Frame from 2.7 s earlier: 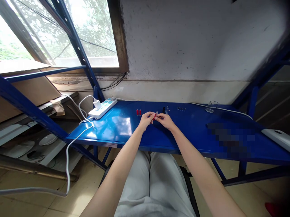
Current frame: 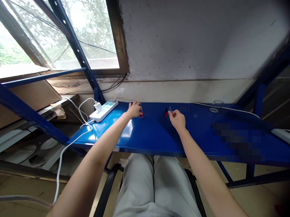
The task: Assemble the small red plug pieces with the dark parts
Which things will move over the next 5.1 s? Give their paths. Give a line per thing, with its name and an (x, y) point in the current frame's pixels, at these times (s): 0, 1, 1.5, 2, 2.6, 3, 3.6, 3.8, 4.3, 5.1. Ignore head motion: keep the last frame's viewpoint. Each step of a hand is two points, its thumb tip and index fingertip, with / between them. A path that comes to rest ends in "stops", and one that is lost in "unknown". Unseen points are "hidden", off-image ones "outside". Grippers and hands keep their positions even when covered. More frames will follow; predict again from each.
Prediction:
small red plug piece: (142, 114) (157, 114) (157, 115) (155, 115) (152, 114) (151, 113) (166, 116) stops
left hand: (142, 113)/(142, 112) (156, 115)/(156, 113) (155, 114)/(155, 114) (154, 113)/(153, 114) (153, 114)/(152, 114) (153, 114)/(152, 114) (167, 117)/(166, 118) (167, 117)/(166, 118) (163, 114)/(161, 113) (140, 110)/(142, 113)
right hand: (169, 112)/(172, 117) (161, 115)/(161, 120) (161, 114)/(161, 119) (158, 117)/(157, 116) (158, 120)/(157, 119) (167, 121)/(167, 121) (170, 118)/(170, 119) (170, 118)/(171, 119) (171, 118)/(173, 116) (171, 114)/(170, 113)

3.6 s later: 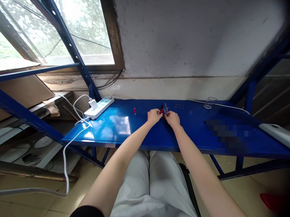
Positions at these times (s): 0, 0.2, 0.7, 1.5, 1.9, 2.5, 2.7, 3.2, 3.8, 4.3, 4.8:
small red plug piece: (135, 111) (135, 111) (135, 111) (137, 111) (149, 112) (149, 113) (148, 112) (149, 112) (155, 111) (163, 113) (162, 115)
left hand: (162, 114)/(161, 114) (163, 114)/(161, 114) (158, 110)/(156, 110) (136, 107)/(138, 109) (147, 108)/(149, 109) (145, 110)/(148, 111) (144, 109)/(146, 111) (150, 113)/(150, 111) (157, 112)/(156, 112) (164, 116)/(163, 117) (163, 118)/(161, 115)
right hand: (165, 115)/(166, 115) (166, 115)/(166, 115) (166, 115)/(168, 113) (166, 111)/(165, 109) (154, 112)/(153, 115) (154, 113)/(154, 114) (154, 114)/(153, 112) (154, 115)/(152, 113) (161, 113)/(161, 113) (168, 118)/(168, 118) (166, 118)/(167, 119)

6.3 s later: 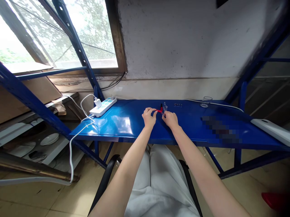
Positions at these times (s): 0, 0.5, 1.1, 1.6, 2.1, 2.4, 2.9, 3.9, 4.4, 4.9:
small red plug piece: (159, 112) (161, 112) (149, 108) (138, 109) stops
left hand: (156, 111)/(156, 110) (160, 112)/(160, 111) (152, 110)/(149, 112) (139, 111)/(138, 113) (145, 109)/(143, 105) (160, 115)/(163, 106) (160, 112)/(162, 111) (155, 112)/(157, 110) (153, 112)/(153, 111) (154, 112)/(154, 111)

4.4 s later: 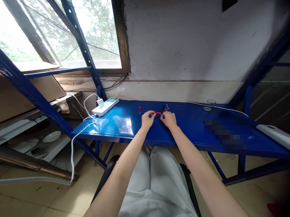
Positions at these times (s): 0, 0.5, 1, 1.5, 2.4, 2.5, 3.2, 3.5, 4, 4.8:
small red plug piece: (164, 110) (164, 110) (164, 110) (164, 110) (164, 110) (164, 110) (164, 110) (164, 110) (164, 111) (158, 113)
small red plug piece: (158, 113) (158, 114) (158, 114) (144, 110) stops
left hand: (155, 114)/(155, 113) (156, 114)/(156, 113) (157, 114)/(158, 113) (144, 107)/(144, 107) (144, 108)/(144, 108) (144, 108)/(144, 108) (149, 102)/(149, 102) (160, 113)/(164, 107) (162, 113)/(164, 109) (156, 113)/(156, 113)
right hand: (163, 116)/(163, 118) (164, 116)/(163, 116) (161, 115)/(160, 116) (160, 115)/(159, 115) (161, 115)/(160, 116) (161, 115)/(160, 116) (167, 112)/(166, 115) (170, 114)/(170, 113) (168, 116)/(169, 114) (166, 113)/(168, 114)

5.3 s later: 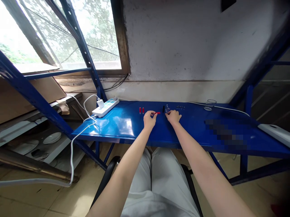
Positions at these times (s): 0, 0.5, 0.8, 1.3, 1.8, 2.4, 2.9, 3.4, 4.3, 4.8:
small red plug piece: (158, 113) (158, 113) (157, 112) (157, 112) (158, 114) (159, 114) (150, 109) (146, 111) stops
left hand: (156, 114)/(156, 113) (156, 114)/(155, 113) (155, 113)/(154, 113) (155, 113)/(154, 112) (155, 114)/(157, 113) (158, 115)/(158, 114) (151, 105)/(150, 105) (146, 108)/(146, 108) (146, 108)/(146, 108) (157, 104)/(157, 102)
right hand: (167, 113)/(168, 114) (164, 115)/(164, 116) (163, 116)/(163, 117) (163, 116)/(163, 117) (162, 116)/(162, 117) (161, 115)/(162, 117) (161, 115)/(161, 115) (162, 115)/(161, 117) (162, 114)/(161, 116) (172, 111)/(171, 111)

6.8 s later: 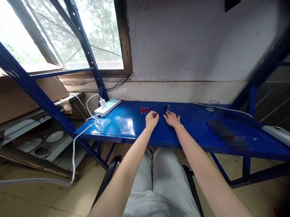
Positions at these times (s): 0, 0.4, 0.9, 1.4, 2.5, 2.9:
small clear tube: (168, 111) (168, 111) (163, 112) (162, 112) (164, 113) (164, 114)

